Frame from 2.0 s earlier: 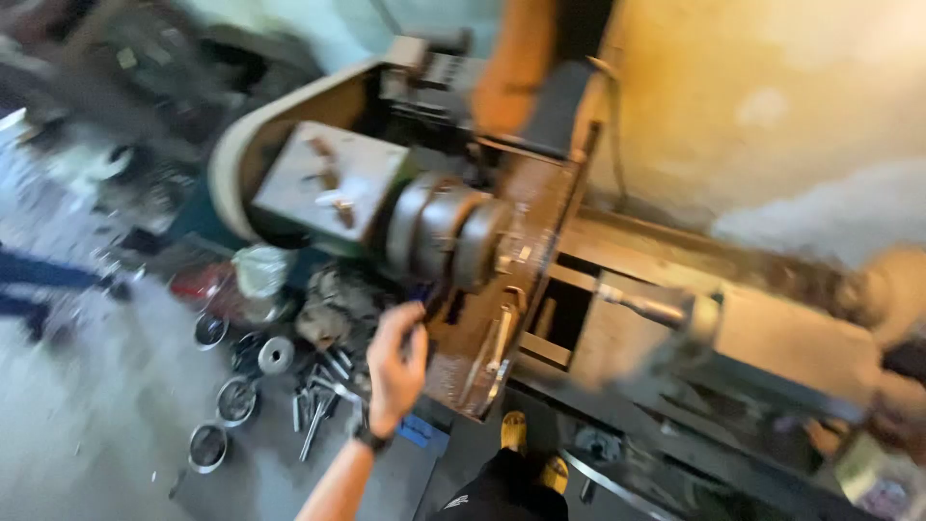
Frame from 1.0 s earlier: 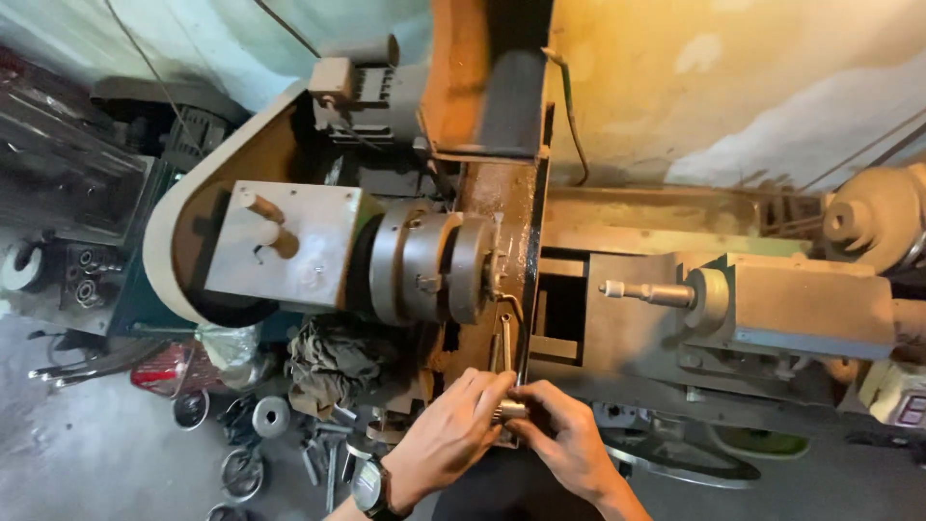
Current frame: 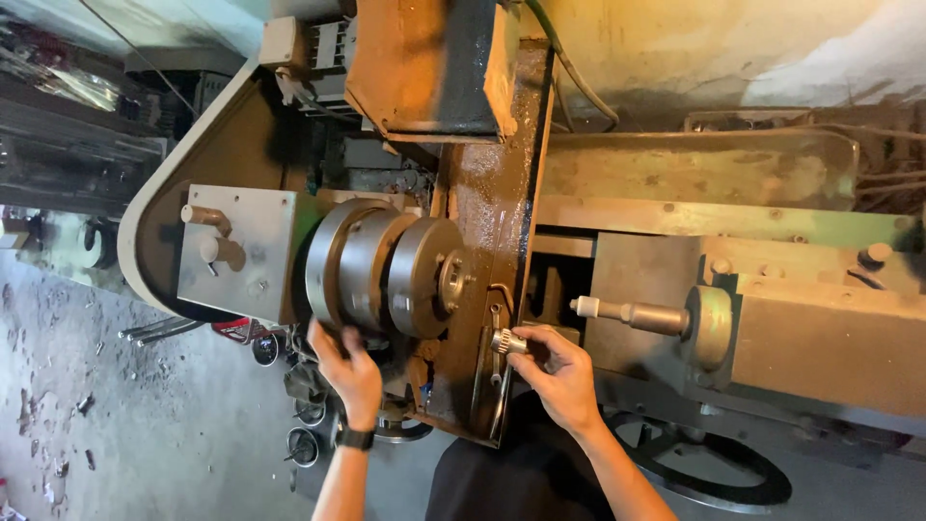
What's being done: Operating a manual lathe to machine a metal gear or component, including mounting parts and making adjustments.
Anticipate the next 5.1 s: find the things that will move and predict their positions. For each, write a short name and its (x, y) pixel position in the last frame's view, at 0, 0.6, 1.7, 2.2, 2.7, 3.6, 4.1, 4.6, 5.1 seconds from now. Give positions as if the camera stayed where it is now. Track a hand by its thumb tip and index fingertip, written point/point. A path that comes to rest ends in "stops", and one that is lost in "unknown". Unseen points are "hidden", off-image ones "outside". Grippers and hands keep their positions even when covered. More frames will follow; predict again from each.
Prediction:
small steel pinion shaft: (508, 342) (483, 297) (471, 282) (468, 292) (480, 293) (491, 275) (494, 272) hidden hidden
round lathe chuck: (388, 272) (389, 276) (400, 274) (391, 282) (403, 287) (414, 270) (416, 257) (440, 246) (443, 243)
left hand: (346, 324)/(316, 309) (344, 226)/(330, 210) (350, 230)/(332, 209) (338, 280)/(315, 242) (346, 289)/(319, 249) (358, 253)/(334, 217) (384, 229)/(363, 199) (412, 214)/(390, 183) (414, 216)/(397, 184)
right hand: (513, 359)/(513, 333) (489, 312)/(493, 288) (474, 293)/(480, 266) (494, 198)/(445, 209) (515, 205)/(452, 227) (520, 180)/(474, 205) (539, 366)/(559, 346) (518, 419)/(556, 399) (516, 400)/(541, 393)

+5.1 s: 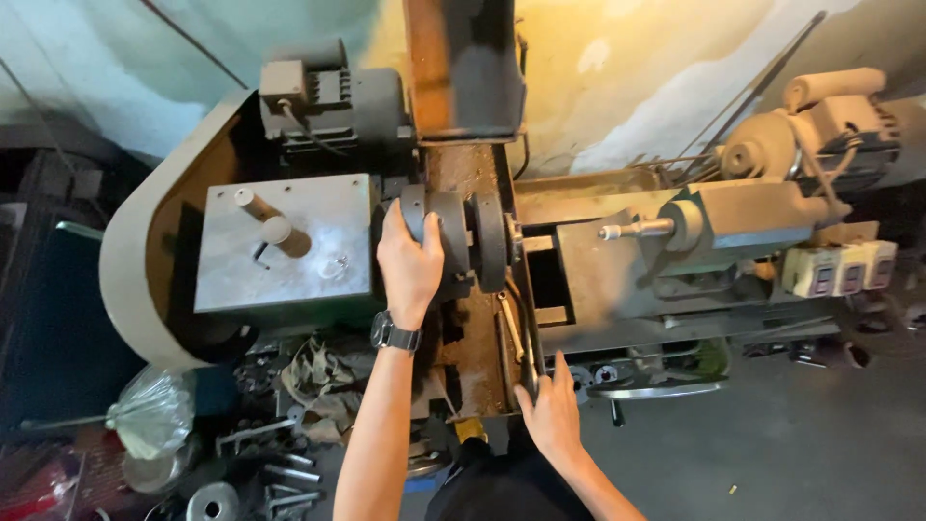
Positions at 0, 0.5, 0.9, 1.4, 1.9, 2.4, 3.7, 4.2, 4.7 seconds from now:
small steel pinion shaft: hidden hidden hidden hidden hidden (485, 220) (124, 398) stops
round lathe chuck: (454, 237) (465, 227) (424, 233) stops
dirty brown rag: (326, 382) (326, 382) (326, 382) (326, 382) (326, 382) (326, 382) (326, 382) (326, 382) outside
long steel wrench: (530, 355) (541, 343) (513, 359) (488, 322) (476, 331) (528, 361) (525, 498) stops
left hand: (431, 215)/(406, 194) (440, 258)/(403, 228) (524, 226)/(532, 210) (503, 232)/(501, 226) (510, 225)/(501, 228) (484, 224)/(479, 200) unknown
right hand: (522, 390)/(540, 374) (544, 353)/(534, 363) (534, 385)/(502, 380) (487, 341)/(470, 331) (468, 357)/(450, 341) (531, 378)/(536, 355) (647, 459)/(636, 440) (590, 459)/(571, 440) unknown

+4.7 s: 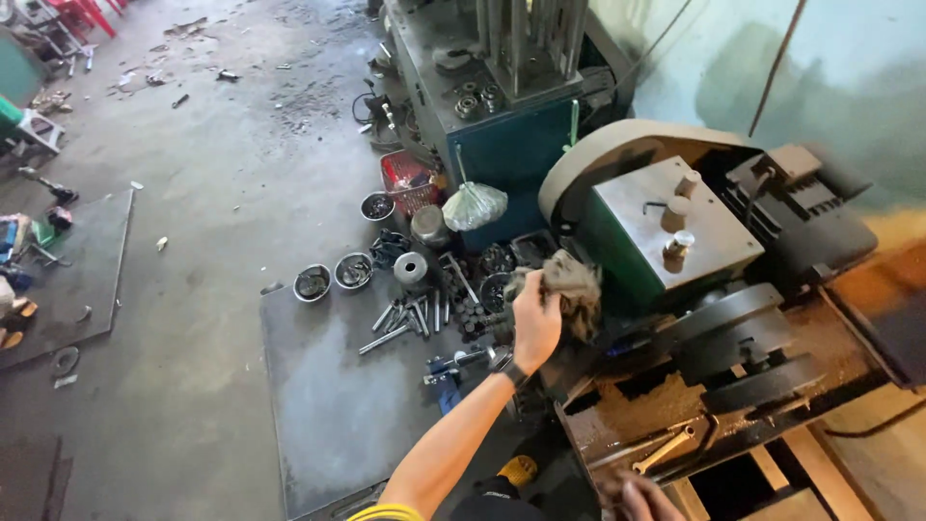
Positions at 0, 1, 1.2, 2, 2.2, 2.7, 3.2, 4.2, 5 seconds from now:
round lathe chuck: (745, 352) (745, 352) (745, 352) (745, 352) (745, 352) (745, 352) (677, 333) (701, 331) (792, 380)
dirty brown rag: (567, 289) (525, 363) (544, 350) (637, 413) (634, 407) (722, 356) stops
left hand: (562, 293)/(558, 277) (497, 390)/(492, 335) (488, 350)/(495, 328) (545, 386)/(551, 340) (541, 359)/(542, 332) (593, 306)/(579, 262) (718, 287)/(692, 274) (727, 281)/(729, 263) outside

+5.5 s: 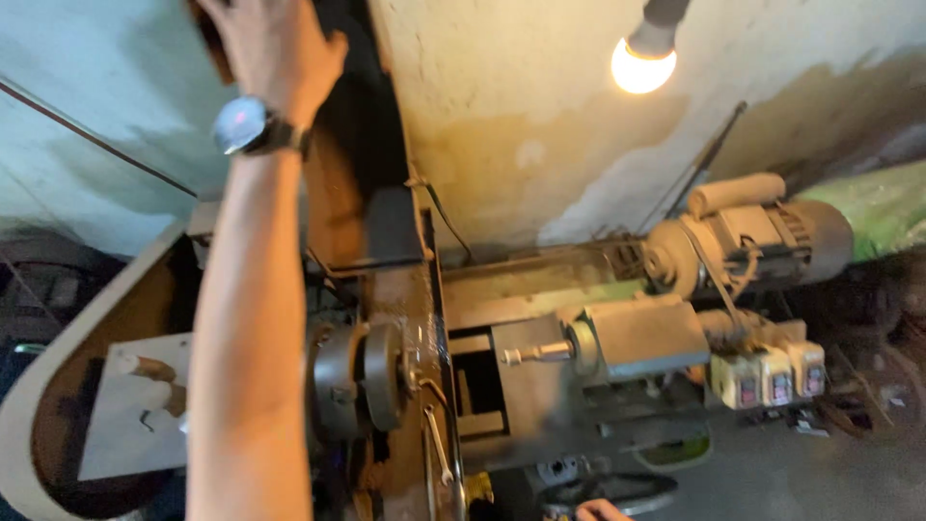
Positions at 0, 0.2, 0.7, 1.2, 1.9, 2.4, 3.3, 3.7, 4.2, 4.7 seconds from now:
green hinged chuck guard: (313, 186) (309, 146) (224, 385) (155, 422) stops
large metal handwheel: (608, 492) (608, 492) outside outside (594, 517) outside stops
grinding spindle carriage with motor: (647, 339) (647, 339) (647, 339) (575, 330) (480, 306) (320, 517) stops

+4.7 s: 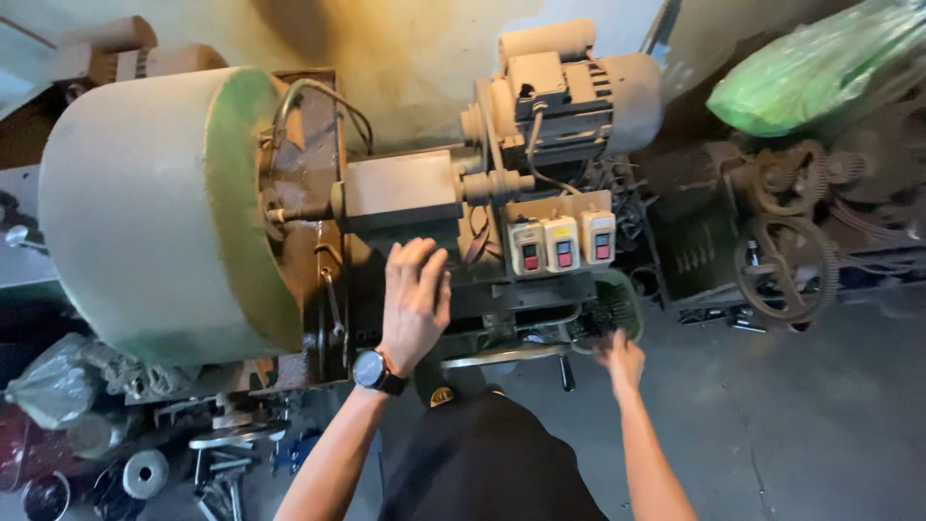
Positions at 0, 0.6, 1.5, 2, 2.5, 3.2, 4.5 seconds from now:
left hand: (448, 283)/(446, 253) (452, 269)/(441, 226) (452, 263)/(449, 217) (452, 261)/(448, 213) (443, 255)/(441, 210) (448, 260)/(443, 210) (455, 264)/(444, 210)
right hand: (620, 329)/(608, 334) (566, 369)/(572, 368) (481, 384)/(488, 388) (517, 376)/(517, 381) (562, 360)/(575, 364) (476, 377)/(477, 385) (483, 379)/(484, 386)

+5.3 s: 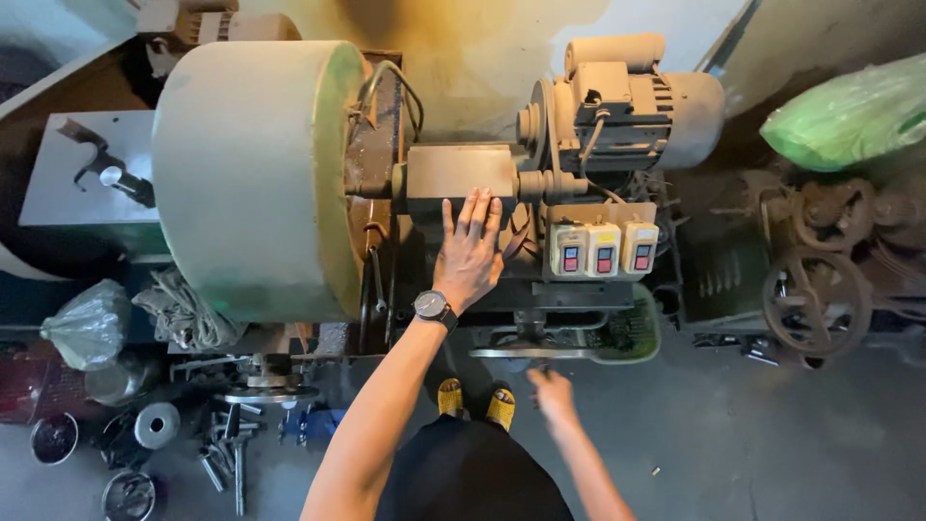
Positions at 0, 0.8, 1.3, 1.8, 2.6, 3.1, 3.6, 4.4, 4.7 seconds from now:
large metal handwheel: (535, 352) (528, 351) (531, 353) (534, 349) (531, 352) (529, 352) (528, 354) (532, 359) (504, 351)
grinding spindle carriage with motor: (460, 177) (470, 170) (471, 172) (466, 167) (467, 171) (459, 171) (462, 175) (468, 177) (408, 176)
left hand: (497, 256)/(494, 198) (503, 254)/(497, 198) (507, 260)/(500, 201) (501, 253)/(494, 198) (505, 256)/(496, 202) (498, 255)/(491, 203) (501, 260)/(493, 204) (504, 262)/(499, 209) (482, 259)/(469, 209)
right hand: (533, 371)/(533, 377) (569, 371)/(571, 379) (518, 371)/(517, 381) (505, 373)/(503, 380) (506, 370)/(505, 378) (521, 373)/(522, 383) (570, 376)/(577, 382) (533, 379)/(533, 391) (555, 366)/(561, 372)

